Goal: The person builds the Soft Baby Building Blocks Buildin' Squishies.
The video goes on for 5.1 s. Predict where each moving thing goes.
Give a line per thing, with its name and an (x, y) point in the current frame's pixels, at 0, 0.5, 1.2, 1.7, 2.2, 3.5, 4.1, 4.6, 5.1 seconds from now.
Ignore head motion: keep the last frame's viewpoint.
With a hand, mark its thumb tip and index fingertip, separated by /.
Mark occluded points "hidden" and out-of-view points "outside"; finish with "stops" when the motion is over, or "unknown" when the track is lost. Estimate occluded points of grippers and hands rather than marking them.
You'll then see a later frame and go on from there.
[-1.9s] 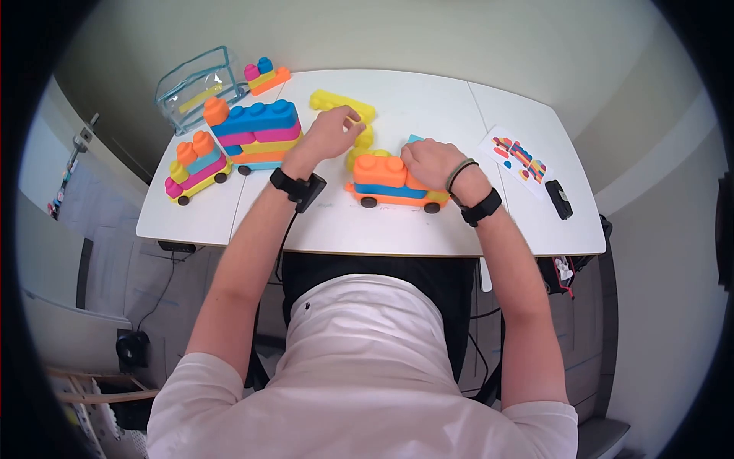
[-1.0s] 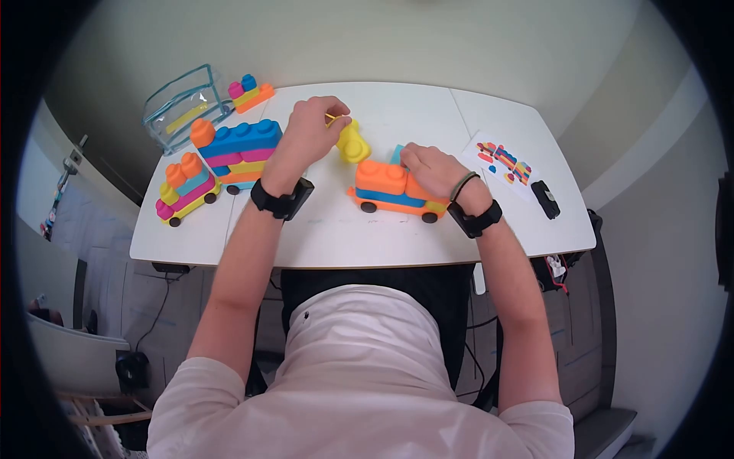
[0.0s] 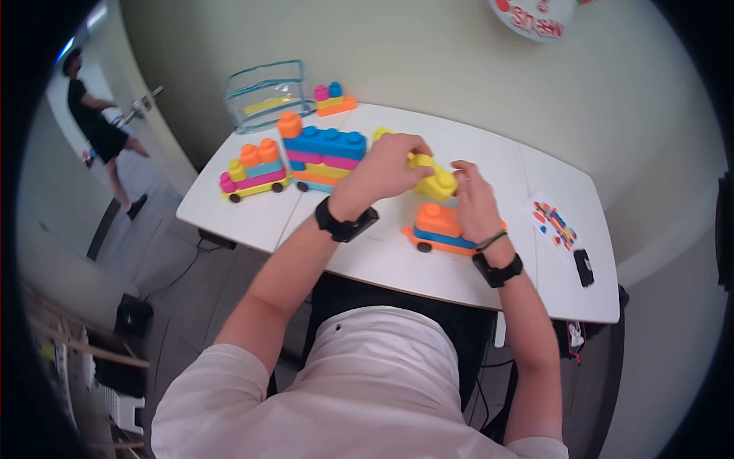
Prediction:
block train car with orange base: (444, 236) (444, 236) (452, 240) (455, 243) stops
yellow two-stud block: (432, 177) (439, 203) (443, 211) stops
yellow single-stud block: (422, 183) (422, 183) (422, 183) (417, 183) (462, 164) (482, 218) (478, 217) (475, 218) (480, 222)
blue single-stud block: (388, 163) (388, 163) (388, 163) (388, 163) hidden (411, 169) (469, 188) (472, 186) (497, 195)
left hand: (432, 167)/(427, 154) (435, 199)/(420, 183) (421, 171)/(420, 162) (404, 195)/(420, 184) (457, 174)/(440, 159) (405, 167)/(415, 157) (459, 182)/(469, 165) (462, 180)/(464, 157) (475, 195)/(475, 160)
right hand: (459, 174)/(454, 163) (453, 198)/(453, 186) (460, 208)/(461, 200) (468, 205)/(478, 168) (458, 198)/(474, 143) (485, 230)/(488, 209) (479, 230)/(480, 208) (470, 237)/(476, 213) (497, 209)/(506, 183)

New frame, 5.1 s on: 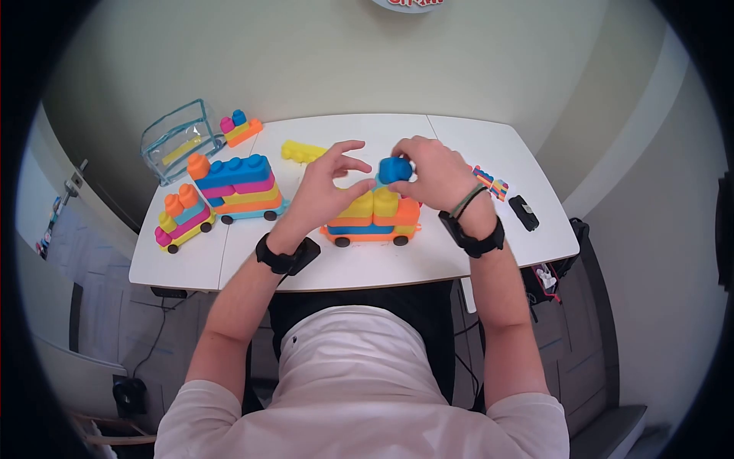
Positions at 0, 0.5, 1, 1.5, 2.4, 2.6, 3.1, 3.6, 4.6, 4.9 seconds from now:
block train car with orange base: (369, 229) (366, 230) (359, 230) (326, 234) (336, 227) (336, 227) (336, 227) (336, 227) (329, 230) (329, 228)
yellow two-stud block: (358, 205) (354, 204) (345, 203) (309, 206) (306, 210) stops
yellow single-stud block: (385, 202) (379, 202) (369, 201) (331, 207) (340, 205) stops
blue single-stud block: (395, 171) (404, 197) (392, 197) (356, 208) (366, 202) stops
long yellow four-stud block: (307, 153) (307, 153) (307, 153) (307, 153) (327, 146) (311, 184) (315, 185) (315, 186) stops
left hand: (371, 179)/(364, 146) (367, 218)/(364, 190) (356, 219)/(354, 191) (311, 225)/(314, 193) (313, 186)/(305, 152) (292, 181)/(282, 143) (296, 194)/(295, 173) (299, 197)/(295, 173) (297, 190)/(295, 179) (298, 189)/(295, 178)
right hand: (398, 184)/(402, 157) (405, 208)/(404, 185) (394, 213)/(395, 191) (394, 188)/(399, 166) (350, 130)/(351, 124) (369, 153)/(363, 149) (361, 170)/(360, 159) (362, 175)/(368, 165) (365, 171)/(367, 165) (385, 193)/(381, 172)

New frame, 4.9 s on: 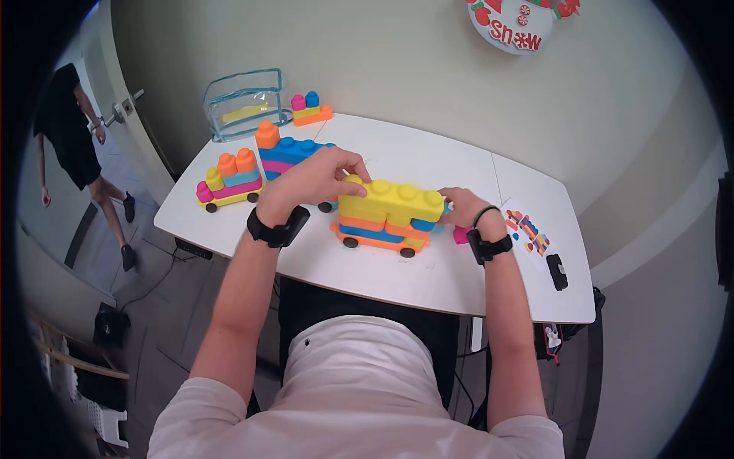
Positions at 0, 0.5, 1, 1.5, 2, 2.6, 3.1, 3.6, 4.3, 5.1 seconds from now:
block train car with orange base: (382, 236) (381, 237) (381, 237) (381, 237) (386, 238) (390, 236) (396, 231) (391, 229) (393, 218) (395, 218)
yellow two-stud block: (364, 212) (366, 215) (366, 215) (366, 215) (365, 214) (366, 211) (373, 206) (369, 205) (380, 191) (378, 190)
yellow single-stud block: (399, 219) (399, 220) (399, 220) (399, 220) (401, 223) (400, 220) (408, 215) (403, 213) (411, 204) (410, 203)
blue single-stud block: (422, 225) (421, 225) (421, 225) (421, 225) (420, 228) (419, 224) (427, 217) (424, 218) (431, 214) (431, 209)
long yellow four-stud block: (391, 199) (389, 201) (389, 201) (389, 201) (386, 207) (395, 205) (402, 200) (397, 200) (402, 186) (403, 187)
light blue two-stud block: (444, 211) (454, 156) (403, 156) (394, 167) (394, 183) (392, 182) (401, 177) (398, 178) (410, 170) (410, 167)
pink single-stud block: (461, 235) (461, 235) (461, 235) (461, 235) (461, 235) (461, 235) (463, 209) (438, 184) (446, 184) (447, 178)
tall block train car with blue top: (289, 158) (289, 158) (289, 158) (289, 158) (289, 158) (289, 158) (289, 158) (289, 158) (303, 172) (311, 171)
left hand: (365, 192)/(364, 180) (375, 192)/(387, 156) (400, 172)/(394, 125) (384, 173)/(377, 149) (382, 186)/(375, 173) (377, 190)/(387, 166) (382, 181)/(391, 160) (381, 181)/(390, 160) (331, 174)/(339, 144) (338, 170)/(348, 148)
right hand: (436, 217)/(438, 196) (444, 164)/(466, 131) (410, 186)/(435, 137) (408, 181)/(412, 150) (406, 194)/(408, 167) (455, 188)/(468, 166) (462, 218)/(469, 205) (440, 195)/(440, 167) (441, 191)/(445, 169) (441, 186)/(445, 162)

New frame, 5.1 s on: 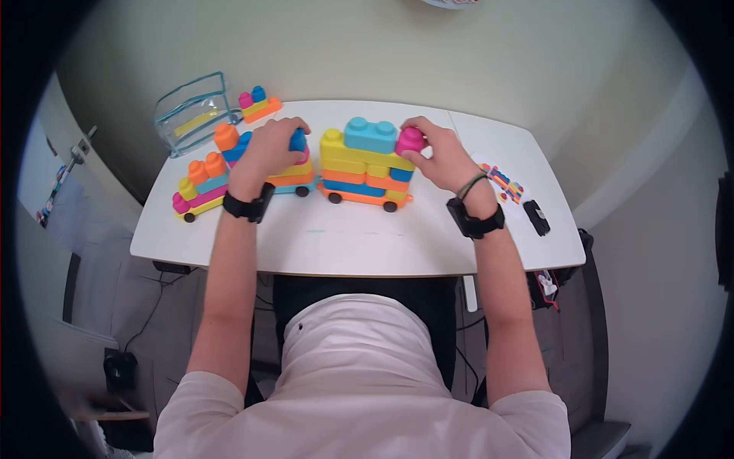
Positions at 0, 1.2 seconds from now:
block train car with orange base: (365, 189) (376, 174)
yellow two-stud block: (343, 165) (364, 139)
yellow single-stud block: (377, 171) (401, 153)
blue single-stud block: (400, 174) (424, 163)
long yellow four-stud block: (367, 156) (393, 134)
light blue two-stud block: (370, 135) (405, 113)
pink single-stud block: (411, 141) (435, 131)
tall block train car with blue top: (273, 161) (315, 137)
small block train car with yellow base: (202, 189) (232, 176)
left hand: (300, 154)/(306, 130) (225, 174)/(220, 156)
right hand: (406, 149)/(406, 125) (431, 134)/(441, 112)

